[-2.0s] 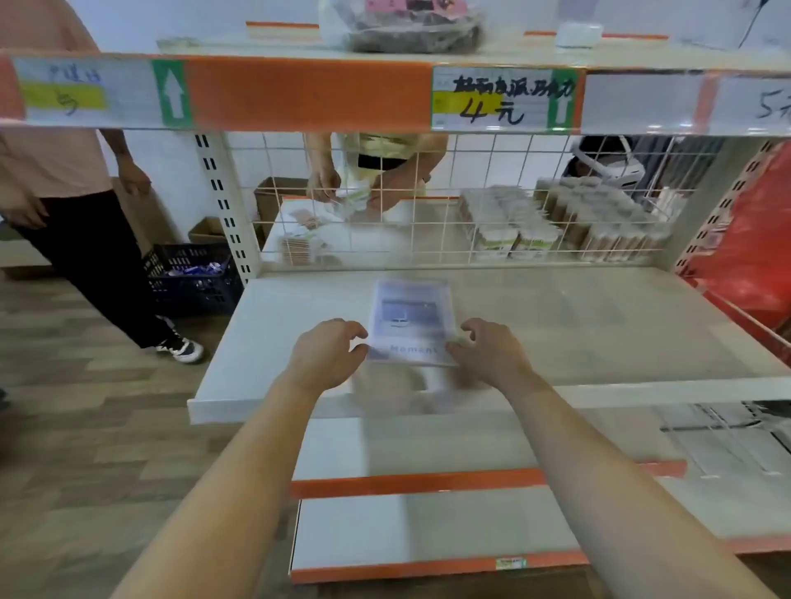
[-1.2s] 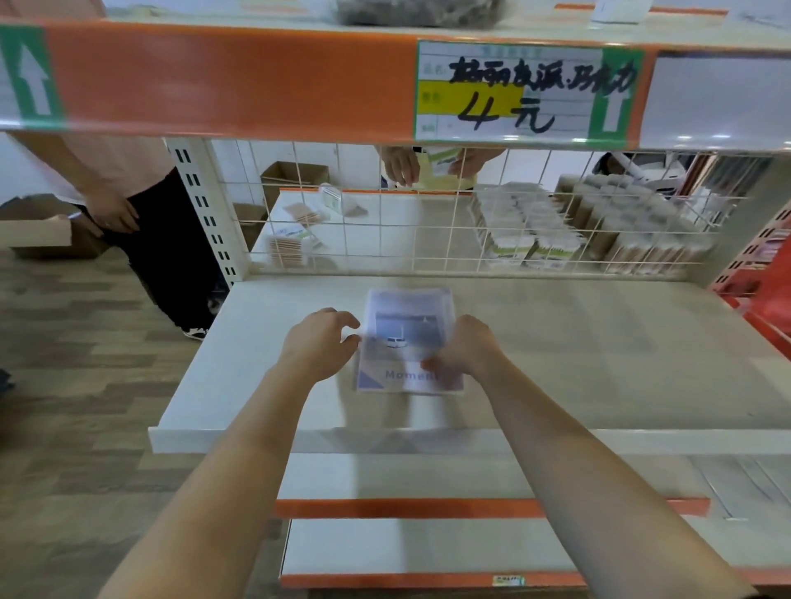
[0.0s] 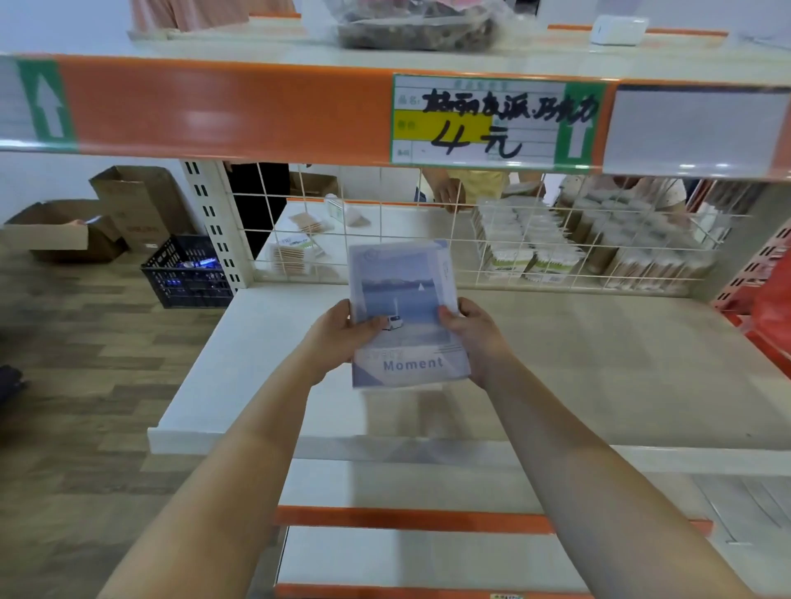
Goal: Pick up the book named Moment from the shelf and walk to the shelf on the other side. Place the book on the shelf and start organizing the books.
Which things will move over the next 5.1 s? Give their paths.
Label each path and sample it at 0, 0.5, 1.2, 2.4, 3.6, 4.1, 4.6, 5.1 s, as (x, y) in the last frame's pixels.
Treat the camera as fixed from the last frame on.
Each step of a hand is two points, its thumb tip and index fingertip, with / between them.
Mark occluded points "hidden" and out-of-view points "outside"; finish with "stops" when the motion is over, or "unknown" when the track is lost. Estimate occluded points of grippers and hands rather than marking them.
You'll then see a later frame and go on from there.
small blue Moment book: (405, 314) (311, 317) outside outside outside outside outside outside
left hand: (382, 317)/(375, 318) (292, 326)/(280, 302) outside unknown
right hand: (434, 309)/(436, 310) (338, 319)/(347, 300) outside outside outside outside outside outside

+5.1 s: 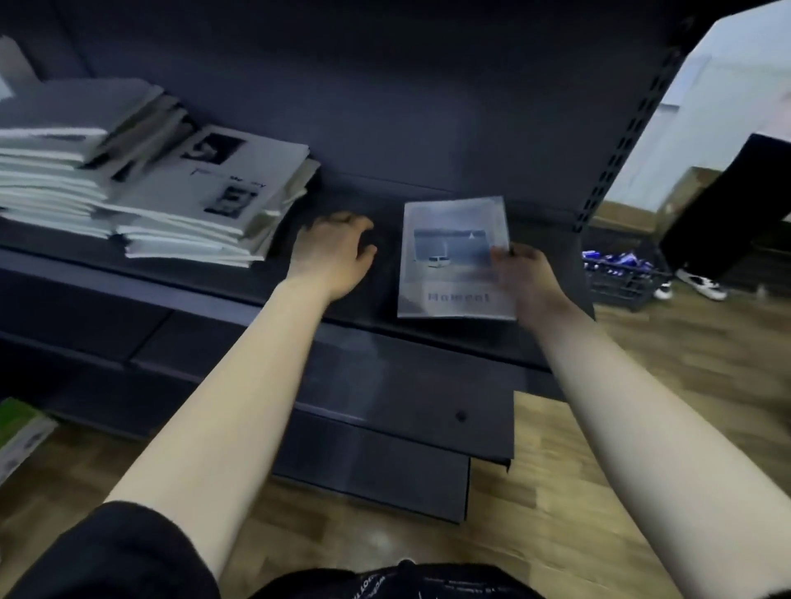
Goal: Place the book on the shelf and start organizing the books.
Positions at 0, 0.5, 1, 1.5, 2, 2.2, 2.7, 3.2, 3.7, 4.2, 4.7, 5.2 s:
small blue Moment book: (455, 258) (419, 244) (390, 233) (390, 226) stops
white Time Memory notebook with tan spine: (215, 177) (215, 177) (215, 177) (215, 177) (215, 177) (215, 177) (215, 177) (215, 177) (221, 178) (225, 183) (314, 184) (490, 240)
left hand: (371, 243)/(367, 223) (354, 223)/(358, 207) (343, 228)/(347, 215) (343, 224)/(348, 201) (346, 220)/(349, 200) (344, 224)/(349, 204) (318, 258)/(329, 233) (200, 221)/(220, 203) (125, 196)/(134, 175) (129, 199)/(136, 179) (204, 194)/(223, 188) (342, 270)/(349, 252)
right hand: (490, 252)/(482, 258) (438, 252)/(443, 256) (411, 238)/(420, 228) (416, 233)/(432, 218) (412, 234)/(424, 224) (412, 236)/(421, 231) (407, 230)/(398, 230) (260, 202)/(275, 210) (231, 199)/(274, 203) (237, 209)/(254, 213) (350, 200)/(359, 184) (539, 267)/(551, 250)

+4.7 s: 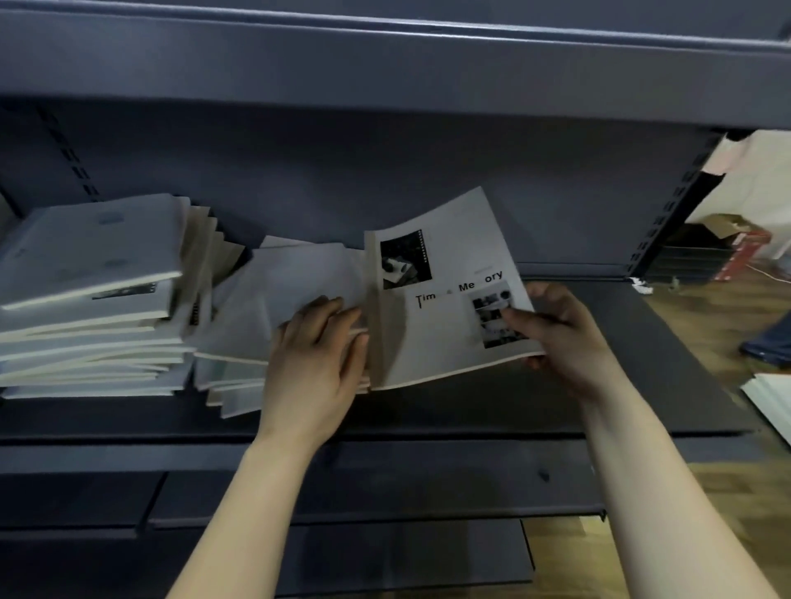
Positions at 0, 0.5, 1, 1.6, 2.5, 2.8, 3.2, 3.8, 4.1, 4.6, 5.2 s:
white Time Memory notebook with tan spine: (447, 296) (630, 323) (608, 332) stops
small notebook with purple sunset cover: (300, 282) (300, 282) (300, 282) (300, 282) (300, 282) (300, 282) (300, 282) (327, 280) (315, 232) (338, 234) (484, 256)
left hand: (359, 338)/(350, 319) (481, 378)/(467, 352) (476, 377)/(453, 362) (474, 379)/(450, 367) (470, 383)/(454, 374) (457, 398)/(450, 374) (342, 359)/(333, 336) (292, 341)/(281, 318) (339, 304)/(317, 286) (345, 291)/(350, 311) (471, 383)/(457, 341)
right hand: (503, 310)/(512, 293) (686, 342)/(697, 326) (664, 357)/(681, 338) (666, 358)/(669, 358) (647, 360)/(663, 358) (628, 349)/(626, 332) (417, 331)/(415, 344) (368, 296)/(377, 303) (325, 264)/(340, 258) (372, 311)/(350, 319) (530, 300)/(520, 301)

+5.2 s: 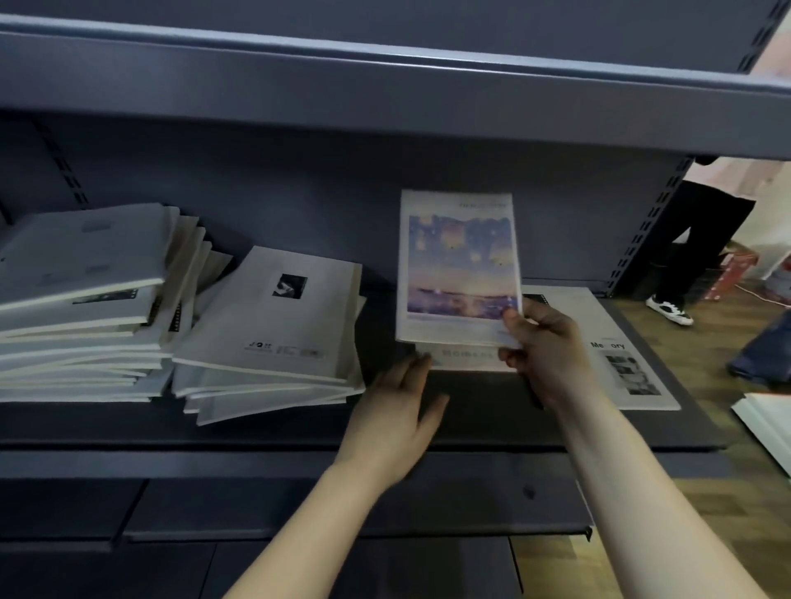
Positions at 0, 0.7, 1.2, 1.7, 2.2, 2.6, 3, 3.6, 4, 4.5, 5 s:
small notebook with purple sunset cover: (459, 269) (473, 325) (470, 324) stops
white Time Memory notebook with tan spine: (279, 312) (279, 312) (279, 312) (279, 312) (279, 312) (279, 312) (281, 312) (350, 265) (330, 272) (391, 295) (469, 312)
left hand: (444, 393)/(433, 351) (416, 413)/(407, 406) (415, 414)/(406, 404) (413, 417)/(407, 403) (412, 425)/(411, 401) (351, 392)/(350, 359) (279, 369)/(276, 345) (334, 326)/(328, 276) (320, 306)/(288, 277) (395, 335)/(329, 309) (459, 354)/(411, 309)
right hand: (504, 312)/(493, 314) (508, 347)/(510, 337) (495, 372)/(494, 343) (493, 364)/(495, 349) (495, 365)/(491, 345) (372, 347)/(370, 368) (322, 345)/(338, 361) (395, 250)/(372, 270) (373, 334)/(375, 332) (434, 350)/(432, 328) (519, 344)/(510, 317)

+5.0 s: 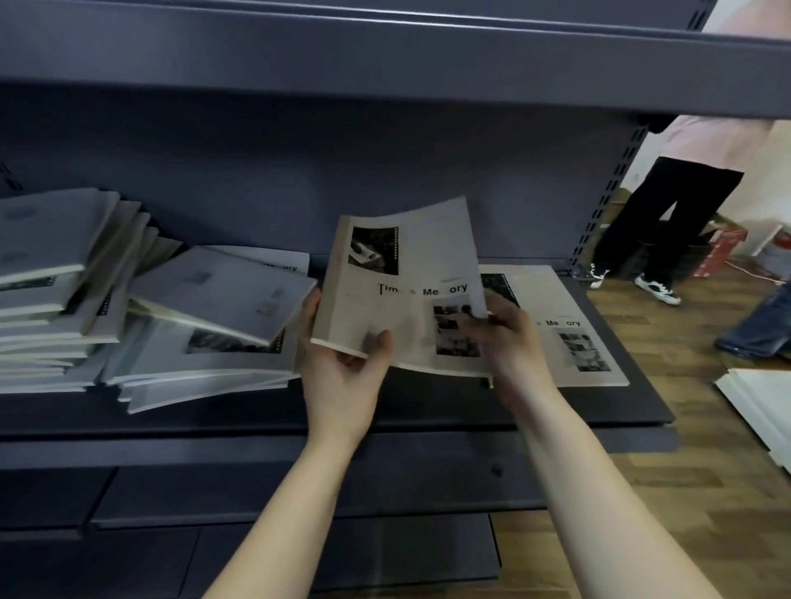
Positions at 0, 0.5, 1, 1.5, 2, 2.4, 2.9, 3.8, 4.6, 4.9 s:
white Time Memory notebook with tan spine: (404, 291) (553, 320) (537, 326) (527, 322) (531, 322) (525, 321) (525, 322) (538, 321) stops
small blue Weather notebook: (222, 293) (222, 293) (222, 293) (222, 293) (222, 293) (222, 293) (222, 293) (222, 293) (256, 293) (270, 290)
left hand: (387, 334)/(338, 289) (409, 369)/(386, 339) (413, 374)/(379, 339) (411, 374)/(377, 339) (411, 376)/(376, 342) (410, 376)/(375, 341) (411, 375)/(376, 340) (334, 356)/(320, 319) (222, 340)/(210, 300) (224, 334)/(213, 293)
right hand: (458, 323)/(448, 295) (614, 348)/(603, 324) (589, 347)/(595, 340) (585, 341)/(605, 335) (584, 389)/(588, 357) (580, 388)/(588, 361) (580, 387)/(589, 362) (469, 326)/(463, 316) (287, 304)/(292, 299) (295, 285)/(285, 269)

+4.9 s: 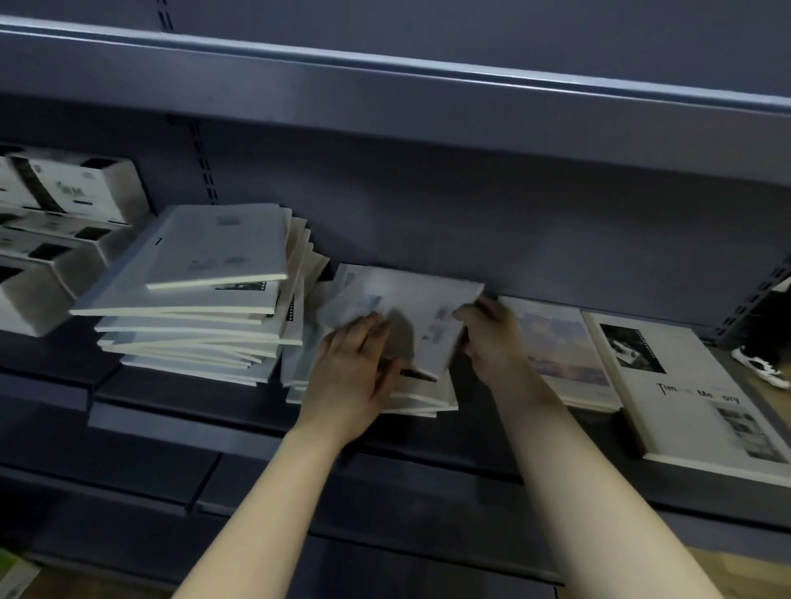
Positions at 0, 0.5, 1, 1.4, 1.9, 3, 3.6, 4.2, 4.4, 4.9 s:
small blue Weather notebook: (403, 315) (403, 301) (471, 323) (536, 344) (575, 352) (559, 347) stops
left hand: (396, 358)/(384, 316) (382, 294)/(416, 300) (458, 356)/(458, 323) (526, 357)/(524, 337) (532, 418)/(498, 361) (531, 421)/(497, 366) (530, 422)/(498, 368) (502, 421)/(506, 382) (424, 393)/(424, 355) (381, 379)/(376, 346)
right hand: (453, 318)/(449, 302) (406, 369)/(388, 347) (501, 362)/(500, 350) (583, 383)/(574, 374) (620, 375)/(617, 368) (583, 399)/(597, 382) (586, 394)/(587, 375) (526, 374)/(514, 363) (453, 366)/(456, 376) (414, 383)/(447, 370)

